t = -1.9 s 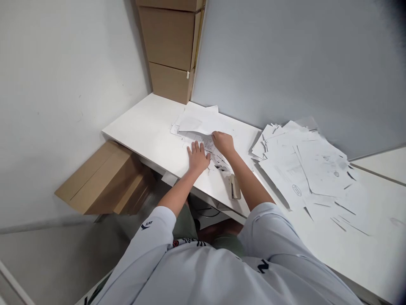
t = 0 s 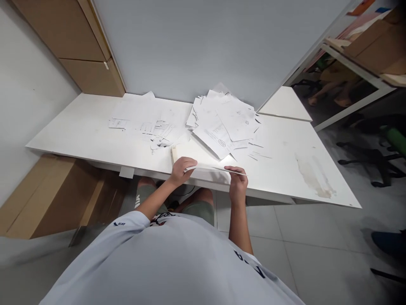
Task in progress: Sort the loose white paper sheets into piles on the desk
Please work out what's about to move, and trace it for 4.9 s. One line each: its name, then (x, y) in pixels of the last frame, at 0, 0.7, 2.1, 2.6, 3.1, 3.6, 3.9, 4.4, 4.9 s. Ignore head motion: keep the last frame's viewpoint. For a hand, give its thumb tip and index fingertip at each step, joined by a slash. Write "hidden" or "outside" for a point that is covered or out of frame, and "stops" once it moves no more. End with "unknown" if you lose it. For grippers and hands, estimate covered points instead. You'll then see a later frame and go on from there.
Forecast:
white printed paper sheets: (213, 172) (188, 189) (209, 167) (219, 121) (228, 119) stops
white paper with gray table form: hidden hidden hidden hidden hidden (131, 152) (128, 170) (122, 186) (132, 183)
curled white printed paper: hidden hidden hidden hidden hidden (135, 149) (133, 165) (130, 180) (139, 177)
left hand: (194, 169)/(196, 165) (165, 170)/(166, 162) (159, 157)/(164, 143) (148, 222)/(149, 218) (143, 219)/(144, 213) (124, 173)/(131, 168) (126, 178)/(128, 175) (115, 193)/(119, 187) (121, 186)/(126, 183)
right hand: (232, 172)/(231, 171) (210, 185)/(210, 185) (240, 156)/(237, 158) (211, 112)/(218, 103) (147, 126)/(150, 127) (146, 165)/(147, 167) (146, 187)/(147, 184) (144, 177)/(149, 173) (149, 174)/(155, 172)

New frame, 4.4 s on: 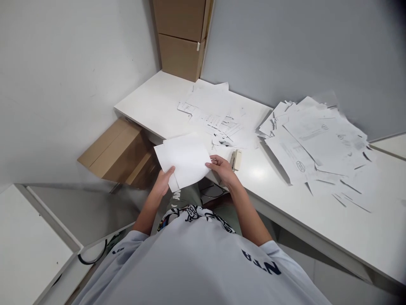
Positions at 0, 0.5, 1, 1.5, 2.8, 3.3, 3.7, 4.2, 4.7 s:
white paper with gray table form: (181, 163) (188, 163) (191, 161) (186, 164) (207, 174) (233, 188) (236, 185) (238, 181) (236, 181)
curled white printed paper: (185, 159) (192, 160) (197, 158) (210, 106) (212, 115) stops
left hand: (175, 167)/(175, 162) (178, 162)/(180, 160) (182, 164)/(183, 163) (181, 165)/(181, 163) (182, 171)/(185, 165) (215, 183)/(216, 175) (218, 176)/(215, 165) (219, 175)/(213, 157) (213, 170)/(212, 157)
right hand: (206, 163)/(208, 161) (208, 161)/(213, 162) (213, 160)/(217, 159) (236, 106)/(240, 112) (231, 183)/(228, 179) (260, 195)/(256, 190) (266, 187)/(262, 188) (267, 184)/(264, 186) (264, 180)/(263, 181)

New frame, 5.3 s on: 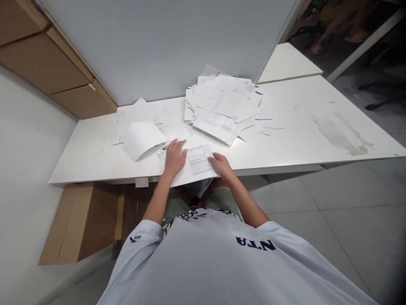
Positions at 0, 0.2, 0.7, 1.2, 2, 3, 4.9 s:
white paper with gray table form: (190, 165) (193, 167) (222, 143) (218, 105) (218, 105) (218, 105) hidden
curled white printed paper: (143, 139) (143, 139) (138, 141) (155, 156) (189, 187) (185, 167) (207, 111)
left hand: (184, 151)/(186, 143) (192, 153)/(195, 147) (163, 150)/(163, 138) unknown
right hand: (209, 158)/(206, 159) (208, 159)/(206, 161) (241, 134)/(240, 137) (211, 135)/(213, 132) (206, 185)/(204, 178) (203, 167)/(201, 165) (233, 120)/(245, 109)

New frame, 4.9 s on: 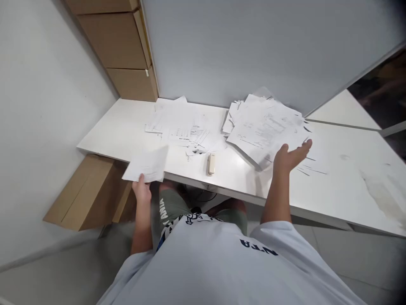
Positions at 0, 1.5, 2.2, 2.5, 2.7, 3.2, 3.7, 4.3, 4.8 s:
white paper with text lines: (147, 164) (213, 189) (219, 175) (214, 177) (213, 180) (281, 156) (255, 130) stops
white paper with bold heading: hidden hidden hidden hidden hidden hidden (178, 144) (175, 165) (172, 173)
left hand: (143, 171)/(139, 167) (194, 189)/(188, 178) (229, 167)/(231, 153) (228, 174)/(233, 162) (229, 174)/(234, 163) (190, 144)/(183, 132) (181, 149)/(180, 141) (169, 162)/(162, 155) (160, 173)/(149, 166)
right hand: (283, 143)/(299, 136) (238, 191)/(234, 186) (241, 177)/(237, 172) (238, 179)/(234, 175) (237, 178)/(233, 174) (312, 163)/(313, 160) (265, 152)/(283, 148) (189, 192)/(187, 191) (189, 184)/(189, 182)

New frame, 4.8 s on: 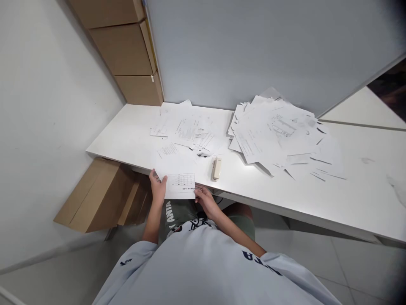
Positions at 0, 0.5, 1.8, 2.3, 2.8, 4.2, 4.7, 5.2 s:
white paper with bold heading: (177, 176) (183, 190) (195, 173) (179, 164) (182, 168) (229, 183) (225, 182) (284, 168)
left hand: (165, 176)/(154, 169) (170, 191)/(172, 194) (174, 174)/(164, 162) (163, 156)/(157, 149) (163, 156)/(162, 155) (231, 166)/(234, 156) (237, 169)/(239, 161) (196, 136)/(198, 132)
right hand: (194, 189)/(193, 186) (196, 194)/(194, 192) (210, 181)/(205, 171) (194, 158)/(177, 151) (199, 164)/(207, 148) (238, 184)/(234, 177) (237, 180)/(232, 177) (306, 170)/(302, 165)

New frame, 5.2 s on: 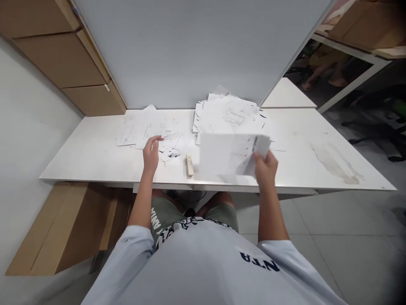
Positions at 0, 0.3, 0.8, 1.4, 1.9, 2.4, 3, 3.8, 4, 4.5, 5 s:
white paper with bold heading: (233, 156) (237, 116) (226, 128) stops
small bunch of white printed sheets: hidden (149, 133) (149, 142) (147, 166) (147, 171) (149, 174) (148, 177) (146, 180) (146, 189) (137, 187) (142, 215)
left hand: (159, 142)/(161, 138) (160, 150)/(154, 142) (151, 146)/(145, 137) (144, 178)/(133, 167) (148, 189)/(139, 175) (149, 192)/(141, 179) (129, 194)/(122, 190) unknown
right hand: (254, 153)/(251, 150) (247, 125)/(250, 120) (230, 143)/(234, 141) (162, 192)/(160, 181) (161, 186)/(158, 184) (161, 189)/(159, 181) (156, 187)/(156, 185) (140, 189)/(144, 190) (136, 194)/(141, 193) (161, 187)/(158, 188) (158, 206)/(158, 191)

